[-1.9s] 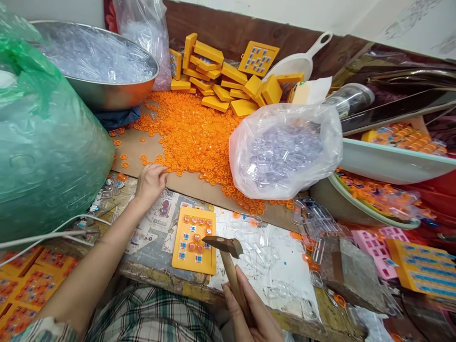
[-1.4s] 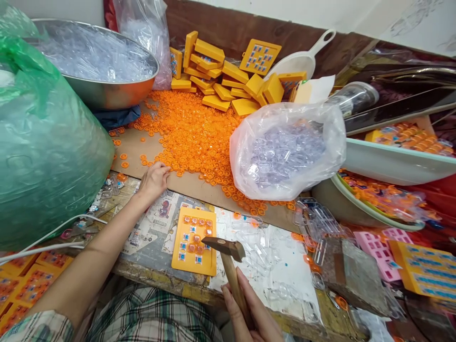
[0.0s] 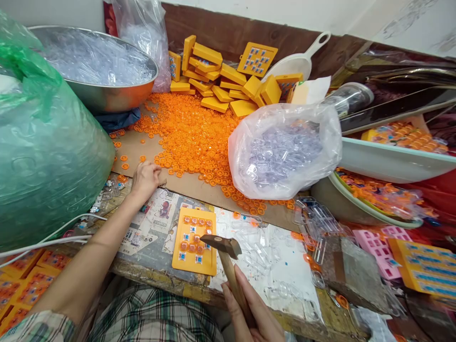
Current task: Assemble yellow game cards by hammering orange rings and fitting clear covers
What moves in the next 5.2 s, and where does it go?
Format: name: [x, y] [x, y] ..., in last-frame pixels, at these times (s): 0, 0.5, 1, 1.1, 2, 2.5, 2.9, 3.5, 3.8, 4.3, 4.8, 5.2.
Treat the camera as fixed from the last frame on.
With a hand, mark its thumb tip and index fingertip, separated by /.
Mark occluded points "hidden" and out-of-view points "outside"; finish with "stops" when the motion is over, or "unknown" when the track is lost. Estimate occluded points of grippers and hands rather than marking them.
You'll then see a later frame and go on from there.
wooden-handled hammer: [232, 276] [220, 281] [209, 285] [210, 285] [294, 284] [306, 284] [237, 263] [210, 261] [211, 260] [210, 263] [211, 263] [222, 256]
clear plastic cover: hidden hidden hidden hidden hidden [270, 279] [216, 279] [187, 235] [187, 235] hidden hidden hidden
small orange ring: [158, 169] [184, 255] stops
left hand: [157, 168]/[162, 170] [182, 263]/[194, 252] [178, 258]/[184, 245] [178, 258]/[184, 245] [217, 300]/[230, 301] [233, 298]/[244, 278] [206, 287]/[218, 272] [179, 235]/[183, 215] [180, 233]/[182, 214] [181, 237]/[187, 212] [179, 237]/[190, 212] [178, 237]/[181, 210]

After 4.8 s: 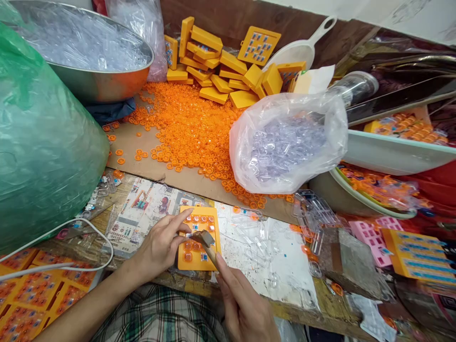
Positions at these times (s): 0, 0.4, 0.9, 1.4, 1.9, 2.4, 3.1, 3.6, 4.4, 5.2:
wooden-handled hammer: [214, 260] [231, 256] [243, 263] [246, 273] stops
clear plastic cover: hidden hidden hidden [232, 212] [202, 226] [206, 227] [202, 226] [199, 224] [195, 222] [194, 211]
clear plastic cover: hidden hidden hidden hidden hidden hidden hidden [251, 208] [209, 262] hidden
small orange ring: [188, 256] [188, 256] [192, 256] [193, 259] [191, 259] hidden hidden [187, 267] hidden hidden
left hand: [180, 233]/[192, 208] [179, 233]/[181, 206] [191, 229]/[178, 203] [196, 233]/[182, 205] [193, 233]/[187, 206] [203, 233]/[189, 209] [201, 233]/[189, 212] [196, 229]/[202, 227] [213, 264]/[192, 234] [207, 247]/[190, 219]
right hand: [228, 286]/[218, 255] [228, 265]/[226, 239] [225, 235]/[220, 220] [246, 224]/[230, 208] [207, 230]/[203, 224] [212, 241]/[206, 237] [211, 233]/[216, 213] [257, 212]/[248, 204] [216, 259]/[227, 240] [268, 159]/[259, 154]

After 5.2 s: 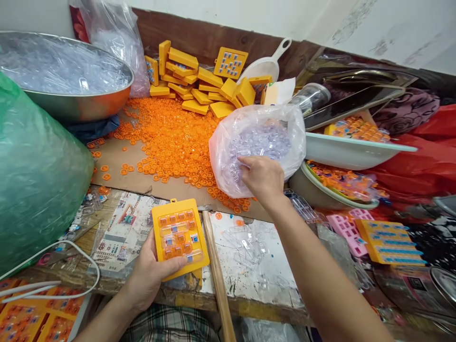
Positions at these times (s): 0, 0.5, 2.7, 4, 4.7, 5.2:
wooden-handled hammer: [216, 269] [216, 269] [216, 269] [223, 232] [228, 272] [223, 257]
yellow game card: [180, 238] [183, 239] [119, 231] stops
yellow game card: [195, 106] [195, 106] [195, 106] [193, 166] [189, 240] [189, 240]
clear plastic cover: [241, 165] [210, 241] hidden hidden hidden hidden
left hand: [190, 254]/[175, 228] [192, 256]/[179, 228] [201, 149]/[197, 136] [184, 153]/[173, 143] [162, 183]/[167, 182] [169, 185]/[174, 183]
right hand: [243, 164]/[236, 160] [209, 244]/[205, 235] unknown

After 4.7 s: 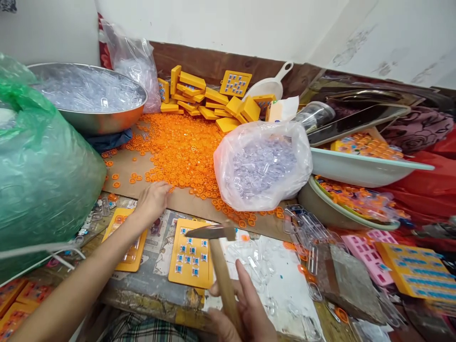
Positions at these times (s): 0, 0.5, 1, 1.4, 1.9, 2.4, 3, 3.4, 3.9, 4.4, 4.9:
wooden-handled hammer: [222, 271] [222, 266] [222, 263] [222, 260] [205, 245] [199, 246] [231, 257] [226, 256] [211, 250] [237, 258] [231, 262]
small orange ring: hidden [176, 195] [173, 189] [185, 228] [184, 229] stops
small orange ring: hidden hidden hidden hidden hidden hidden [184, 200] [191, 226] [191, 232] stops
small orange ring: hidden hidden hidden hidden hidden hidden hidden hidden hidden [194, 194] [197, 232]
left hand: [167, 193]/[172, 192] [174, 195]/[179, 194] [174, 193]/[177, 196] [183, 226]/[192, 212] [180, 231]/[189, 212] [178, 232]/[186, 210] [182, 200]/[186, 201] [188, 225]/[198, 215] [187, 233]/[196, 216] [192, 199]/[198, 200] [196, 237]/[204, 222]

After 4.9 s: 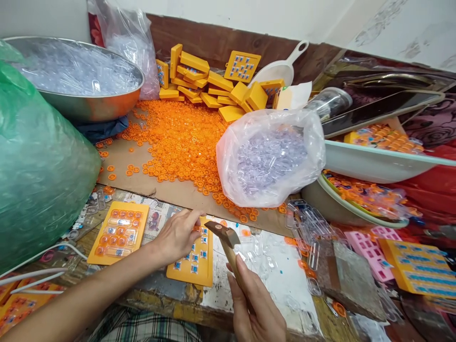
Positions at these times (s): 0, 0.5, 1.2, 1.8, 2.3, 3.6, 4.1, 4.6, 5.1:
wooden-handled hammer: [234, 264] [236, 261] [240, 271] [245, 265] [244, 268] [257, 276] [232, 268] [245, 276] [242, 278]
small orange ring: hidden [174, 180] [205, 230] stops
small orange ring: hidden hidden hidden hidden [168, 189] [201, 223] [204, 237] stops
small orange ring: hidden hidden hidden hidden hidden hidden hidden [208, 194] [200, 212]
left hand: [196, 231]/[205, 217] [175, 184]/[181, 184] [203, 233]/[214, 219] [173, 195]/[177, 188] [169, 190]/[172, 191] [205, 229]/[208, 218] [202, 241]/[211, 226] [207, 197]/[213, 200] [198, 218]/[207, 211]
right hand: [233, 281]/[233, 256] [235, 276]/[237, 251] [239, 286]/[242, 261] [241, 281]/[245, 255] [239, 284]/[244, 259] [249, 292]/[257, 267] [241, 296]/[239, 267] [244, 296]/[248, 270] [238, 295]/[244, 271]

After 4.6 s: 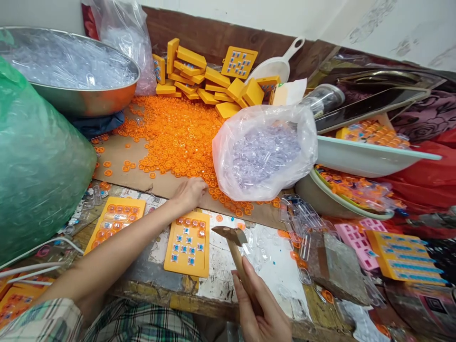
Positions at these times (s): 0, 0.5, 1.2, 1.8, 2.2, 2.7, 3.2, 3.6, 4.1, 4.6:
wooden-handled hammer: [239, 265] [236, 268] [224, 274] [235, 267] [235, 270] [206, 277] [219, 280] [243, 286] [230, 278] [209, 281]
small orange ring: [204, 188] [196, 206] [189, 238] [189, 240] [189, 240] [189, 240] [189, 240] [189, 240] [189, 240] hidden
small orange ring: hidden hidden hidden [200, 182] [195, 215] [183, 247] [184, 249] [184, 249] hidden hidden
small orange ring: hidden hidden hidden hidden hidden hidden hidden [209, 199] [181, 237] [175, 247]
left hand: [203, 191]/[209, 194] [194, 212]/[203, 204] [186, 239]/[194, 223] [198, 186]/[203, 189] [191, 219]/[199, 208] [181, 249]/[190, 230] [187, 247]/[191, 227] [207, 199]/[212, 207] [185, 237]/[187, 228] [172, 246]/[180, 234]
right hand: [238, 284]/[242, 260] [233, 284]/[238, 260] [227, 293]/[224, 265] [233, 284]/[239, 261] [232, 289]/[237, 264] [221, 303]/[213, 272] [227, 303]/[224, 274] [240, 303]/[247, 277] [226, 296]/[233, 270] [214, 301]/[211, 273]

